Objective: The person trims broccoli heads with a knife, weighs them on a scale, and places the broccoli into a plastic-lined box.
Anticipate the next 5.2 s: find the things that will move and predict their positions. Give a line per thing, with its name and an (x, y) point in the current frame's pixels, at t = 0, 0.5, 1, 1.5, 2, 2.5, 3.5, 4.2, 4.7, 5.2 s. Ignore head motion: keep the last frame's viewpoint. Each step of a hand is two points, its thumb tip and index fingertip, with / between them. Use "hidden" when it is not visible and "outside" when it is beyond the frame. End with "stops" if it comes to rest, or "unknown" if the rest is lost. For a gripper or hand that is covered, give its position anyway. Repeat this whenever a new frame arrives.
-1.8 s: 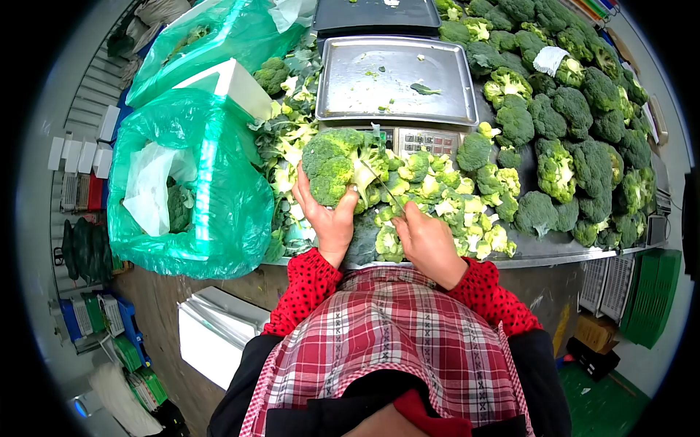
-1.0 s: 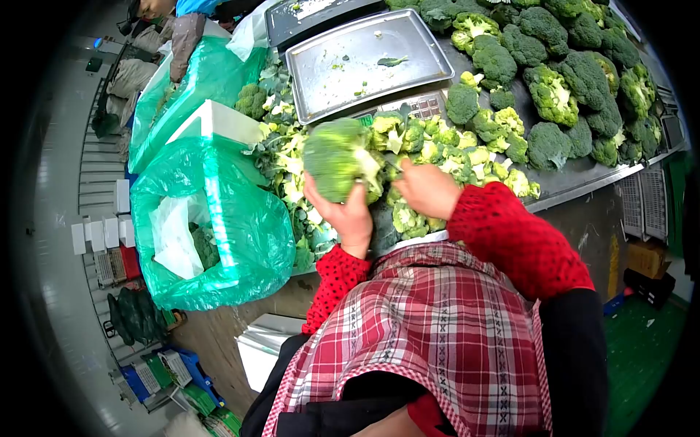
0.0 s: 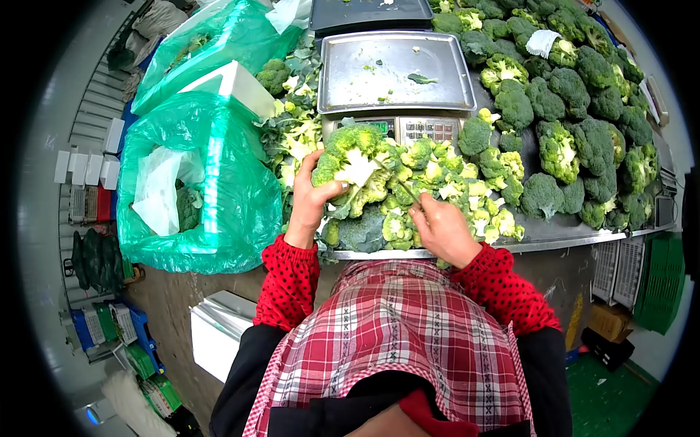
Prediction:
curved trimming knife: (411, 194) (394, 183) (401, 183) (397, 189) (419, 202) (403, 193) (434, 189) (524, 153) (522, 185) (391, 100)
broccoli head: (353, 166) (354, 159) (357, 163) (361, 163) (351, 171) (361, 161) (394, 157) (396, 130) (380, 77) (380, 77)
left hand: (340, 184)/(331, 153) (354, 178)/(331, 152) (353, 180)/(330, 157) (358, 179)/(338, 157) (336, 180)/(323, 158) (356, 181)/(338, 145) (385, 184)/(372, 139) (378, 148)/(375, 100) (336, 103)/(318, 70) (374, 141)/(353, 119)
right hand: (413, 211)/(422, 210) (393, 203)/(403, 203) (408, 198)/(418, 196) (393, 204)/(403, 200) (417, 208)/(421, 202) (416, 208)/(422, 201) (466, 200)/(461, 189) (500, 156)/(509, 146) (501, 193)/(509, 183) (386, 127)/(394, 106)

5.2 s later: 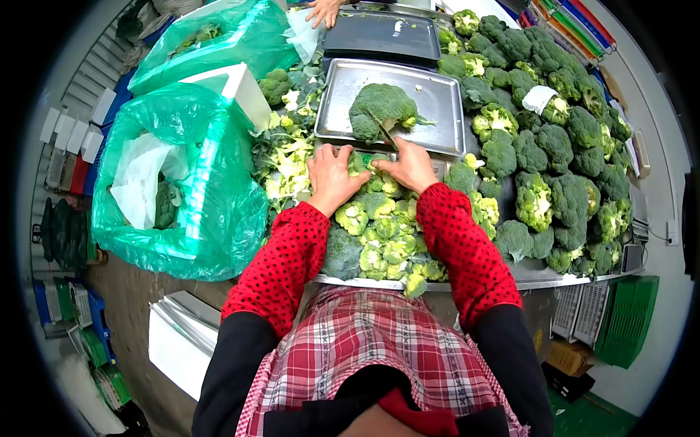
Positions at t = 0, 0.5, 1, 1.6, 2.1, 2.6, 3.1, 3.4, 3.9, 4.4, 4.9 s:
curved trimming knife: (388, 135) (373, 157) (434, 191) (467, 213) (483, 256) (483, 298) (438, 273) (439, 333) (417, 338) (411, 337) (484, 342)
broccoli head: (382, 110) (382, 110) (382, 110) (387, 106) (393, 107) (405, 114) (398, 118) stops
small broccoli floret: hidden hidden hidden hidden hidden hidden (441, 267) (441, 267) (441, 267) (430, 295) (511, 246)
left hand: (365, 173)/(349, 147) (341, 193)/(338, 165) (291, 202)/(286, 184) (388, 121)/(376, 82) (388, 99)/(397, 97) (416, 138)/(423, 102) (423, 261)/(443, 239) (439, 300)/(460, 284) (426, 284)/(429, 273) (423, 292)/(424, 290) (483, 261)/(498, 249)
right hand: (379, 161)/(389, 142) (378, 171)/(375, 156) (429, 200)/(435, 189) (460, 218)/(466, 209) (465, 266)/(468, 260) (469, 293)/(470, 290) (420, 276)/(432, 278) (426, 328)/(430, 326) (412, 332)/(410, 333) (407, 332)/(404, 332) (470, 346)/(470, 341)

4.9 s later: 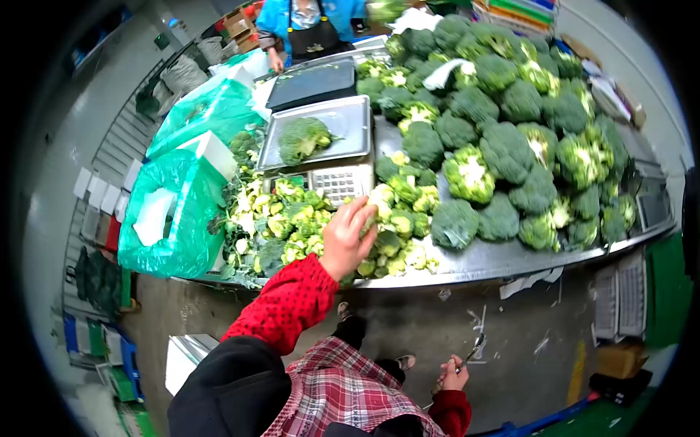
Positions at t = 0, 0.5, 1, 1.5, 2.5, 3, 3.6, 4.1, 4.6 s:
curved trimming knife: (468, 356) (397, 277) (304, 113) (325, 172) (520, 106) (397, 122) (275, 161) (277, 204) (261, 214)
broccoli head: (304, 139) (305, 133) (290, 152) (273, 192) (508, 90) hidden hidden hidden hidden
left hand: (374, 234)/(376, 213) (294, 147)/(280, 120) (264, 142)/(273, 129) (236, 180)/(259, 167) (313, 189)/(318, 165) (170, 205)/(168, 207) (190, 221)/(195, 193) (186, 234)/(185, 205) (187, 219)/(181, 198)
right hand: (449, 361)/(450, 357) (376, 286)/(381, 276) (291, 135)/(305, 113) (322, 181)/(324, 166) (514, 103)/(504, 93) (382, 125)/(385, 124) (270, 186)/(276, 183) (270, 218)/(277, 214) (257, 234)/(265, 230)

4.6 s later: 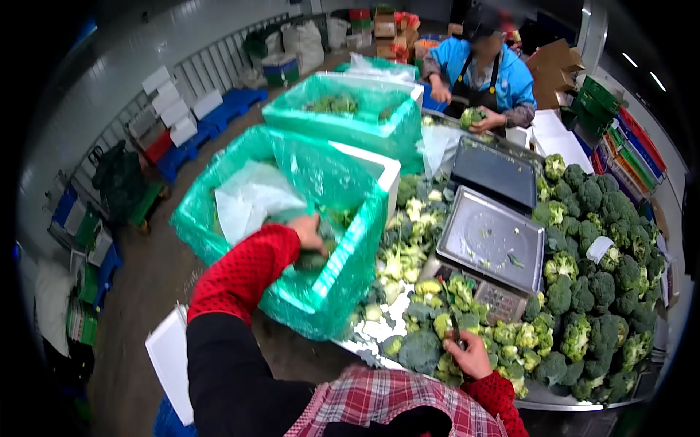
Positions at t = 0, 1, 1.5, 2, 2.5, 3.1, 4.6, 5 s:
curved trimming knife: (454, 322) (431, 295) (407, 299) (419, 283) (449, 335) (490, 361) (509, 341) (533, 334)
broccoli head: (313, 245) (396, 290) (394, 312) (369, 306) (421, 333) (443, 335) (495, 246) (507, 243)
left hand: (322, 252)/(316, 215) (377, 293)/(383, 264) (396, 323)/(371, 288) (336, 318)/(347, 280) (409, 345)/(409, 297) (429, 317)/(439, 312) (498, 263)/(487, 223) (454, 239)/(443, 236)
right hand: (448, 344)/(448, 337) (441, 309)/(441, 295) (424, 318)/(426, 310) (418, 300)/(418, 296) (466, 341)/(466, 333) (493, 365)/(492, 356) (504, 353)/(507, 344) (521, 345)/(523, 337)

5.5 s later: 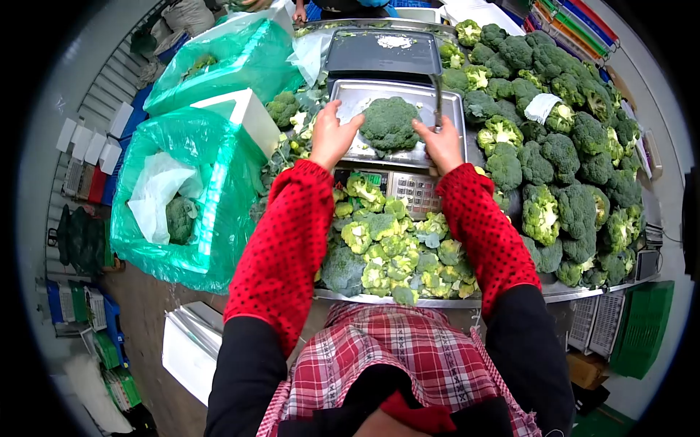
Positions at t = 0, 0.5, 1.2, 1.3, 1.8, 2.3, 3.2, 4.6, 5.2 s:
curved trimming knife: (439, 111) (594, 172) (500, 173) (483, 177) (409, 196) (390, 225) (228, 202) (236, 191) (252, 173)
broccoli head: (390, 125) (578, 144) hidden hidden hidden hidden hidden hidden hidden
broccoli head: (180, 219) (180, 219) (180, 219) (180, 219) (182, 214) (184, 209) (201, 204) (201, 198) (194, 216)
left hand: (360, 117)/(337, 104) (550, 182)/(559, 140) (348, 221)/(341, 222) (338, 239)/(331, 237) (178, 216)/(174, 199) (188, 201)/(182, 188) (179, 223)/(193, 200) (192, 202)/(179, 200) (164, 237)/(183, 202)
right hand: (414, 125)/(430, 122) (587, 166)/(575, 163) (483, 186)/(486, 175) (467, 195)/(470, 178) (393, 219)/(402, 205) (379, 247)/(386, 234) (246, 224)/(232, 197) (251, 212)/(253, 209) (232, 208)/(236, 184)

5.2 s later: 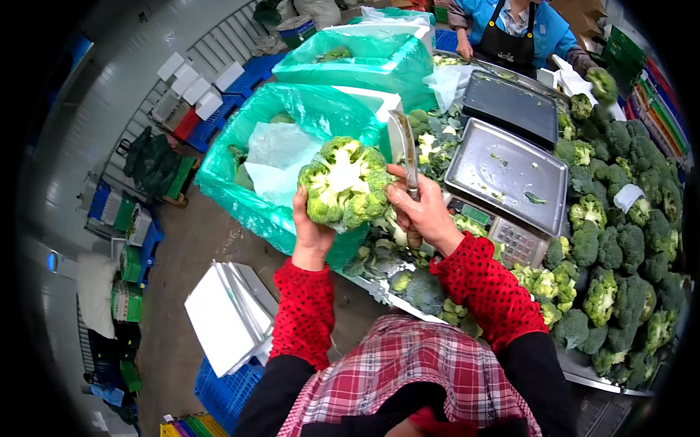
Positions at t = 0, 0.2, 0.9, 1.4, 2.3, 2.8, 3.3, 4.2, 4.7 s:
curved trimming knife: (411, 169) (429, 183) (474, 261) (483, 258) (532, 267) (510, 248) (506, 260) (536, 211) (526, 254)
broccoli head: (345, 182) (365, 196) (444, 216) (459, 231) (499, 252) (474, 218) (473, 239) (503, 178) (499, 177)
left hand: (297, 188)/(324, 166) (334, 194)/(353, 178) (444, 225)/(427, 191) (459, 226)/(443, 210) (484, 274)/(498, 230) (464, 215)/(459, 196) (469, 245)/(460, 214) (490, 209)/(506, 188) (455, 246)/(460, 235)
right hand: (387, 191)/(386, 172) (409, 204)/(406, 181) (474, 268)/(482, 263) (486, 267)/(494, 267) (523, 263)/(514, 255) (508, 266)/(513, 252) (504, 283)/(505, 277) (528, 219)/(527, 217) (517, 266)/(516, 259)

